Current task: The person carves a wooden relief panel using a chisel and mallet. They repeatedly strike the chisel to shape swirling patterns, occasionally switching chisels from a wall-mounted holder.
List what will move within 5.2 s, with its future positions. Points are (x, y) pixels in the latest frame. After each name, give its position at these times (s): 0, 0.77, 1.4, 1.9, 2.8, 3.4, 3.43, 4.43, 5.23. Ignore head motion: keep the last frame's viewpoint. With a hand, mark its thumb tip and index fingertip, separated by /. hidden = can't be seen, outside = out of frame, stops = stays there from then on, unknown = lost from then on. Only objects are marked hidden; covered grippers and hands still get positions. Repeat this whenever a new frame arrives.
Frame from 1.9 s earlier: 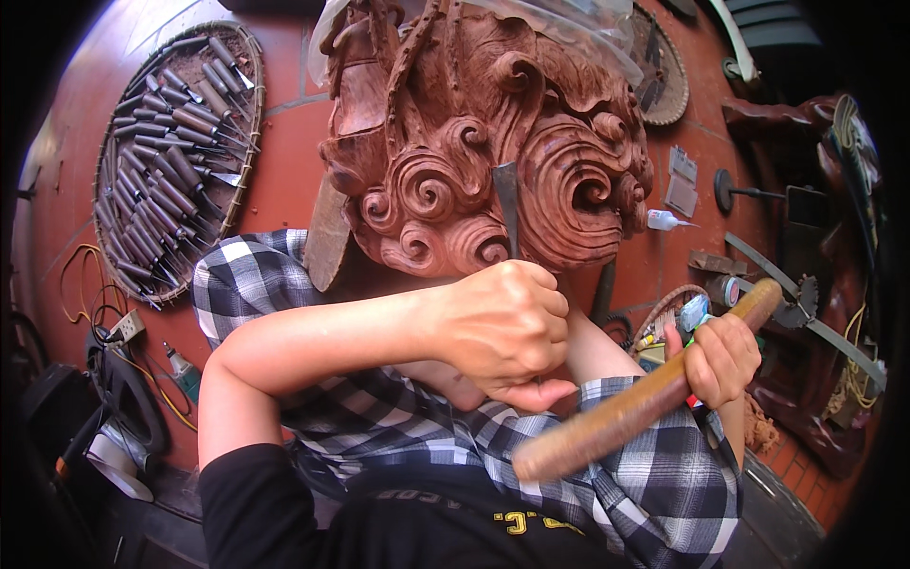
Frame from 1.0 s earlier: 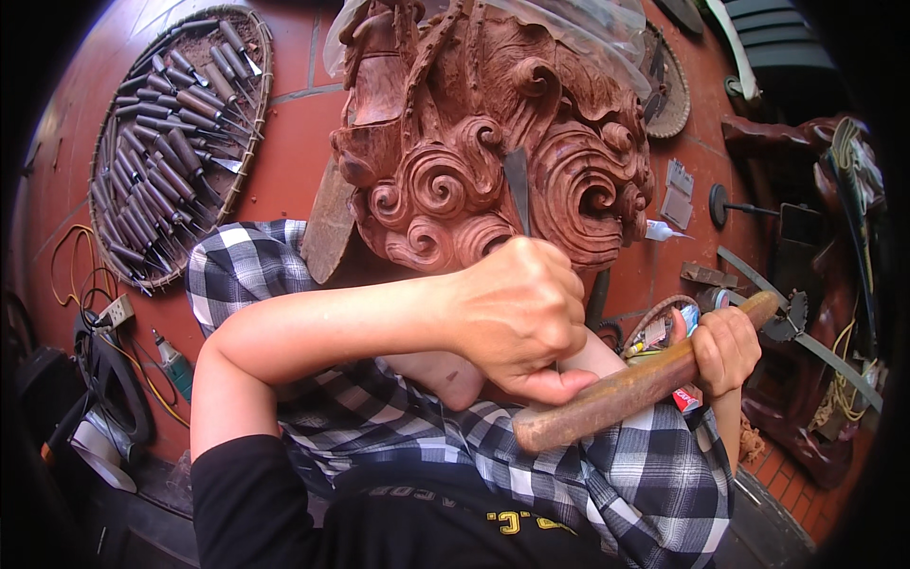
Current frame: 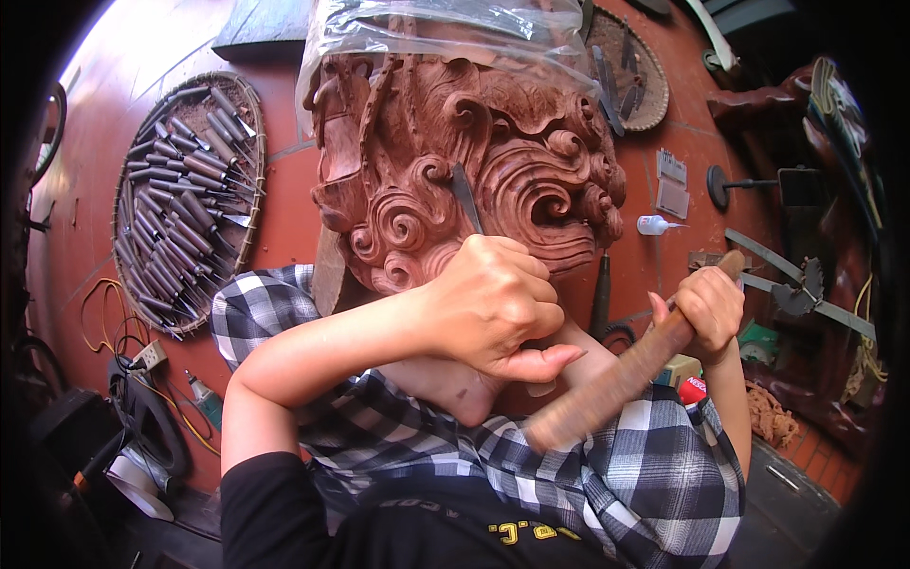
wooden mallet stick: (640, 363) (620, 420) (620, 413) (614, 398) (607, 417) (598, 390) (607, 396) (645, 411) (622, 396)
wide flat-bladed chisel: (479, 232) (495, 285) (487, 267) (476, 244) (471, 248) (477, 239) (476, 236) (506, 256) (491, 223)
left hand: (565, 357)/(517, 329) (547, 408)/(510, 369) (555, 390)/(519, 360) (552, 380)/(522, 347) (549, 389)/(495, 353) (558, 363)/(511, 334) (561, 361)/(514, 332) (579, 387)/(535, 353) (587, 353)/(538, 332)
right hand: (660, 296)/(681, 305) (613, 366)/(642, 368) (616, 340)/(639, 346) (612, 328)/(637, 333) (608, 344)/(636, 347) (610, 319)/(636, 325) (610, 322)/(637, 329) (605, 346)/(639, 337) (605, 328)/(633, 328)

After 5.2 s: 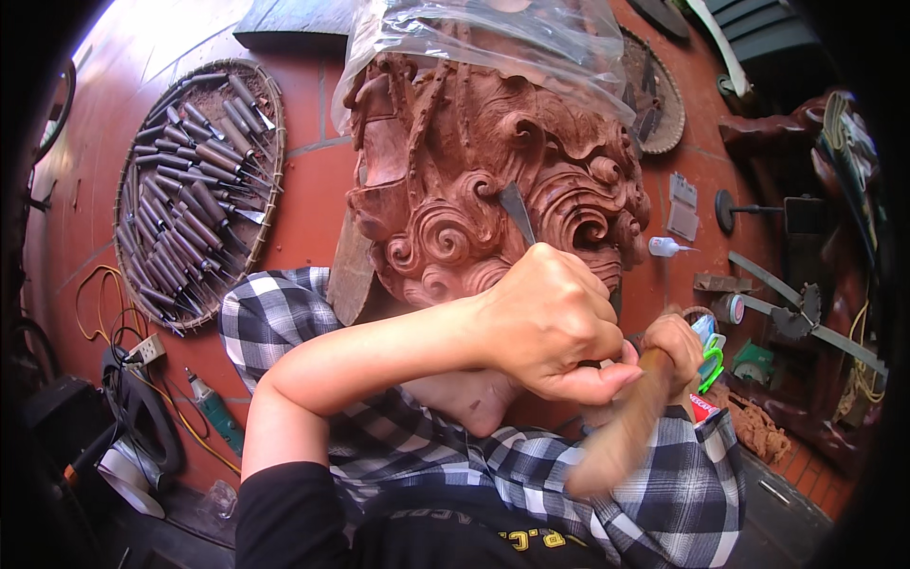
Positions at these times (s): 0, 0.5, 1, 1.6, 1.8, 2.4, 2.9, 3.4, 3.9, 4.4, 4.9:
wooden mallet stick: (637, 413) (642, 407) (659, 403) (677, 398) (667, 402) (675, 417) (663, 413) (660, 415) (673, 420) (662, 411) (642, 415)
wide flat-bladed chisel: (533, 242) (529, 233) (536, 225) (558, 255) (540, 242) (571, 293) (541, 275) (530, 240) (569, 246) (550, 260) (546, 240)
left hand: (620, 373)/(572, 351) (630, 361)/(572, 336) (641, 330)/(591, 319) (663, 371)/(619, 351) (647, 351)/(592, 338) (653, 412)/(614, 382) (645, 388)/(599, 362) (628, 359)/(590, 341) (680, 350)/(623, 336) (617, 389)/(582, 361) (624, 365)/(586, 344)
right hand: (623, 347)/(652, 348) (618, 339)/(647, 340) (611, 338)/(636, 338) (614, 352)/(641, 341) (609, 355)/(640, 348) (617, 367)/(646, 358) (606, 369)/(641, 356) (606, 368)/(638, 357) (606, 358)/(633, 348) (608, 362)/(641, 352) (610, 347)/(642, 345)

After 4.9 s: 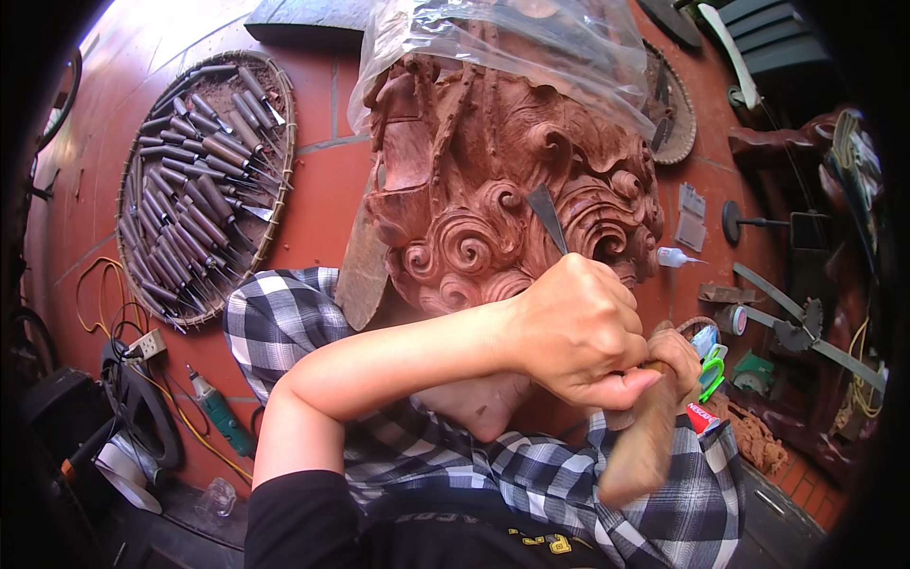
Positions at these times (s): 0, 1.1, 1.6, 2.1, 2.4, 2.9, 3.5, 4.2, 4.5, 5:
wooden mallet stick: (647, 424) (660, 428) (669, 414) (673, 428) (683, 428) (679, 439) (670, 409) (675, 428) (678, 428) (689, 414)
wide flat-bladed chisel: (564, 252) (564, 251) (570, 235) (576, 239) (575, 230) (576, 237) (561, 229) (579, 231) (574, 231) (566, 217)
left hand: (635, 378)/(600, 356) (649, 375)/(605, 355) (665, 354)/(617, 333) (660, 366)/(612, 343) (660, 346)/(615, 328) (668, 358)/(621, 341) (663, 336)/(613, 323) (667, 348)/(620, 331) (673, 348)/(623, 333) (675, 322)/(628, 315)
right hand: (618, 357)/(649, 355) (622, 360)/(653, 356) (627, 353)/(649, 355) (630, 352)/(655, 356) (621, 349)/(650, 350) (620, 353)/(641, 350) (608, 339)/(638, 350) (622, 356)/(650, 355) (616, 356)/(643, 351) (618, 346)/(635, 325)

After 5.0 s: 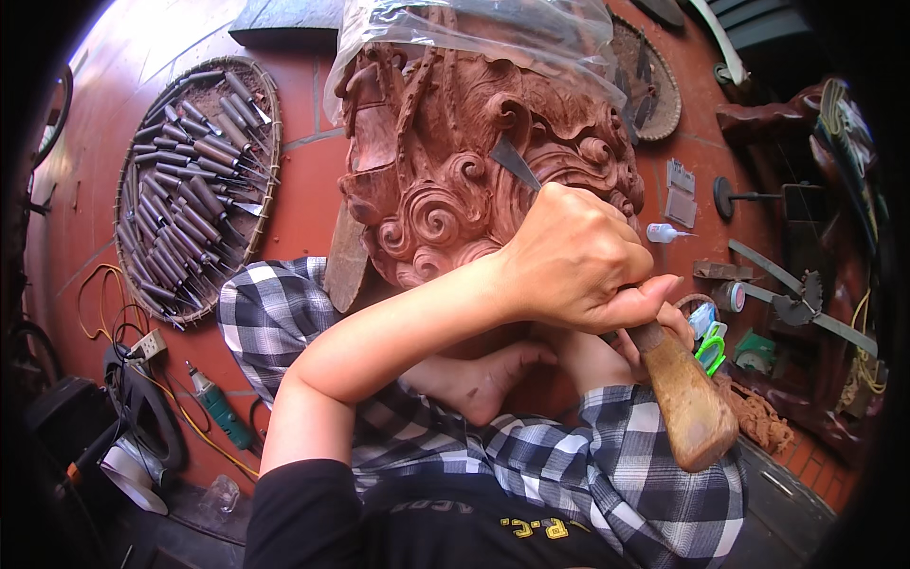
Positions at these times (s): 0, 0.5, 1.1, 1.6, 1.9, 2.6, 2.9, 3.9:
wooden mallet stick: (685, 391) (672, 399) (684, 388) (687, 372) (683, 385) (679, 393) (685, 406) (659, 392)
wide flat-bladed chisel: (537, 188) (544, 197) (539, 186) (531, 192) (551, 186) (547, 183) (549, 185) (502, 322)
left hand: (658, 287)/(607, 282) (657, 305)/(604, 296) (664, 278)/(603, 278) (683, 270)/(626, 274) (683, 275)/(619, 273) (677, 279)/(611, 275) (681, 274)/(617, 271) (630, 420)/(588, 379)
right hand: (608, 322)/(625, 301) (612, 325)/(624, 321) (603, 326)/(620, 296) (602, 335)/(627, 321) (606, 337)/(628, 301) (613, 339)/(630, 298) (602, 330)/(634, 315) (607, 355)/(642, 336)

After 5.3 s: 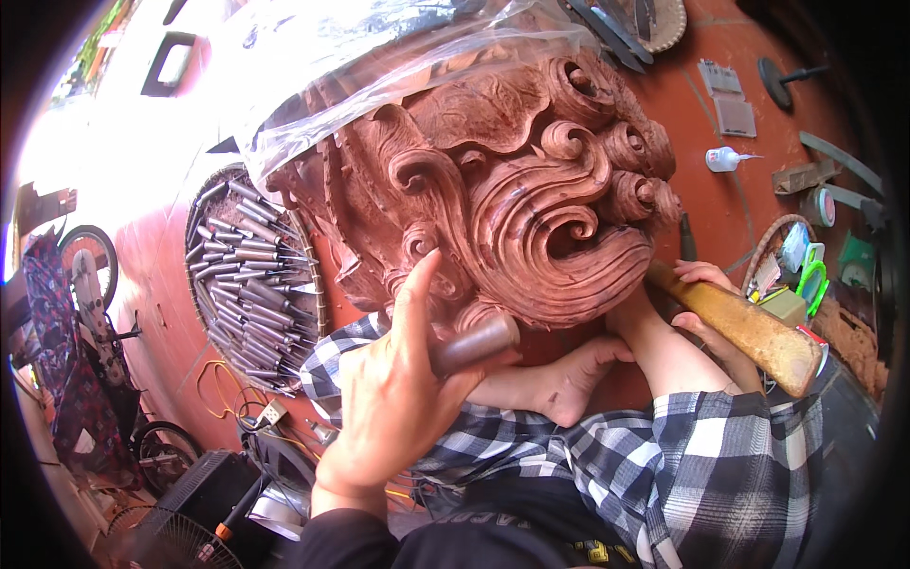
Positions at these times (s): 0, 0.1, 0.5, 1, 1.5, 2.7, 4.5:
wooden mallet stick: (732, 321) (736, 324) (740, 300) (758, 295) (810, 91) (643, 401) (682, 375)
wide flat-bladed chisel: (448, 353) (458, 353) (465, 422) (305, 435) hidden (218, 344) (234, 370)
left hand: (500, 361)/(431, 249) (511, 350)/(435, 244) (478, 417)/(485, 384) (317, 422)/(310, 414) (366, 415)/(355, 414) (218, 338)/(234, 338) (238, 355)/(244, 363)
right hand: (672, 325)/(685, 279) (671, 325)/(685, 278) (677, 306)/(689, 267) (692, 295)/(700, 266) (762, 229)/(759, 171) (675, 389)/(643, 378) (721, 369)/(710, 348)

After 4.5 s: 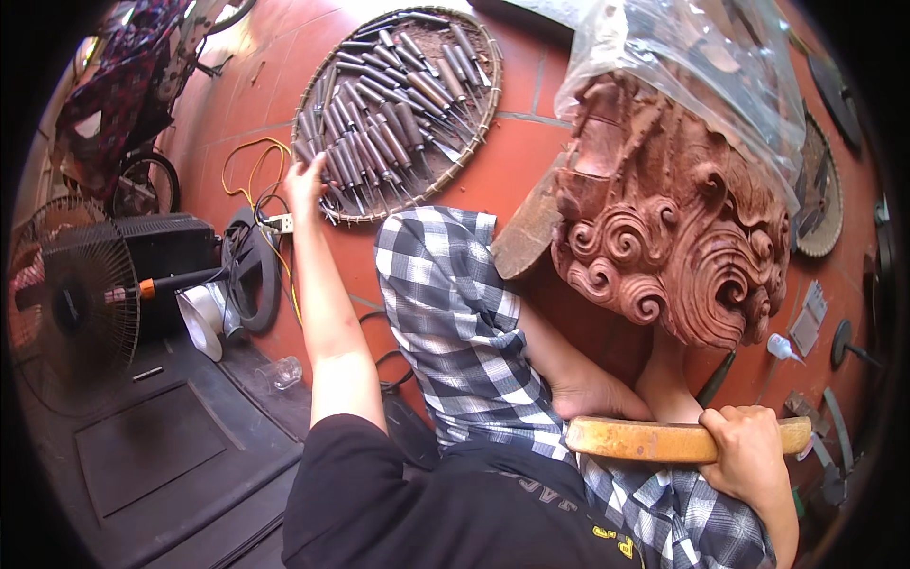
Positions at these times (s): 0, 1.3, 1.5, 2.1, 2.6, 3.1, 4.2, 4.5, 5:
wooden mallet stick: (682, 442) (692, 424) (691, 420) (690, 407) (694, 401) (684, 398) (694, 416) (692, 427) (679, 440)
narrow dark-handled chisel: hidden hidden hidden hidden hidden (365, 81) (399, 47) (634, 153) (542, 206)
left hand: (321, 150)/(314, 162) (334, 107)/(359, 101) (370, 91)/(391, 86) (530, 143)/(505, 119) (542, 152)/(504, 121) (382, 66)/(376, 70) outside (658, 34)/outside (559, 221)/(554, 186)
right hand: (707, 458)/(714, 436) (705, 448)/(716, 418) (705, 446)/(712, 410) (702, 434)/(710, 399) (700, 434)/(712, 396) (698, 418)/(701, 389) (691, 421)/(689, 414) (704, 441)/(704, 429) (698, 460)/(708, 436)

